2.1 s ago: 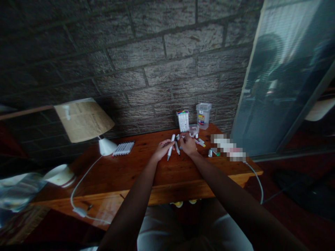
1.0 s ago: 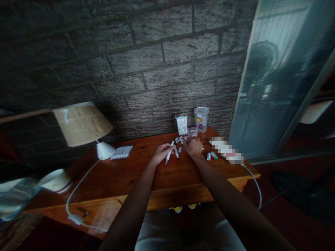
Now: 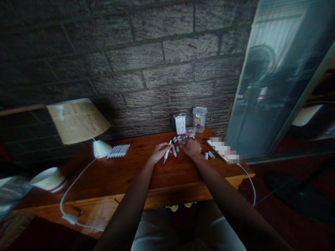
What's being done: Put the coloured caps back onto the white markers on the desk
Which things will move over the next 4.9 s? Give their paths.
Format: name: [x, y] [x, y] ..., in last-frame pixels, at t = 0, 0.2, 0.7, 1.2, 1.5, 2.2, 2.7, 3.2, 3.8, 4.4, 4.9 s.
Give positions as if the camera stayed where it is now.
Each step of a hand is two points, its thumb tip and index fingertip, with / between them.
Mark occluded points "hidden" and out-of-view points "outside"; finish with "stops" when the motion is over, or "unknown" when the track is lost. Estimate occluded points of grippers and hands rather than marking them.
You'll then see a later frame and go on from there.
white marker: [167, 152] [168, 152] [167, 152] [167, 152] [167, 152] [168, 152] [167, 152] [167, 153] [171, 146] [178, 142] [185, 146]
white marker cap with yellow end: hidden hidden hidden [180, 134] [180, 137] [179, 136] [174, 140] [172, 143] [180, 136] [182, 133] [185, 137]
right hand: [183, 143]/[185, 142] [194, 144]/[195, 145] [188, 142]/[187, 143] [179, 135]/[178, 132] [177, 137]/[176, 135] [177, 135]/[177, 138] [172, 139]/[176, 145] [170, 143]/[171, 140] [175, 137]/[178, 134] [177, 135]/[180, 131] [182, 132]/[184, 136]

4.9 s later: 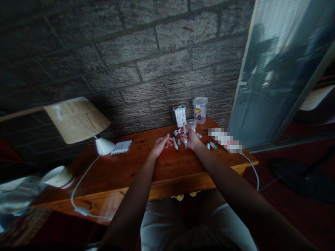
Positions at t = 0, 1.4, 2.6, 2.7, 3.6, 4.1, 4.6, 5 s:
right hand: [182, 125]/[184, 128] [191, 122]/[189, 131] [185, 125]/[182, 126] [185, 125]/[182, 126] [183, 123]/[182, 127] [190, 124]/[189, 131] stops

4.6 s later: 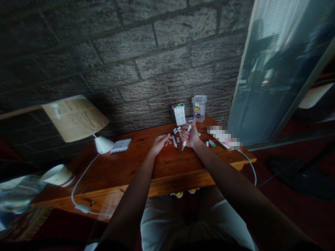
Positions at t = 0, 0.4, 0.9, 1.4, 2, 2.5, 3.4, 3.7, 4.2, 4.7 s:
right hand: [189, 123]/[188, 128] [188, 123]/[187, 128] [190, 120]/[188, 129] [189, 123]/[189, 129] [183, 122]/[182, 125] [184, 123]/[180, 124] [187, 122]/[187, 128] [187, 122]/[186, 128] [187, 124]/[187, 129] [184, 124]/[182, 128]

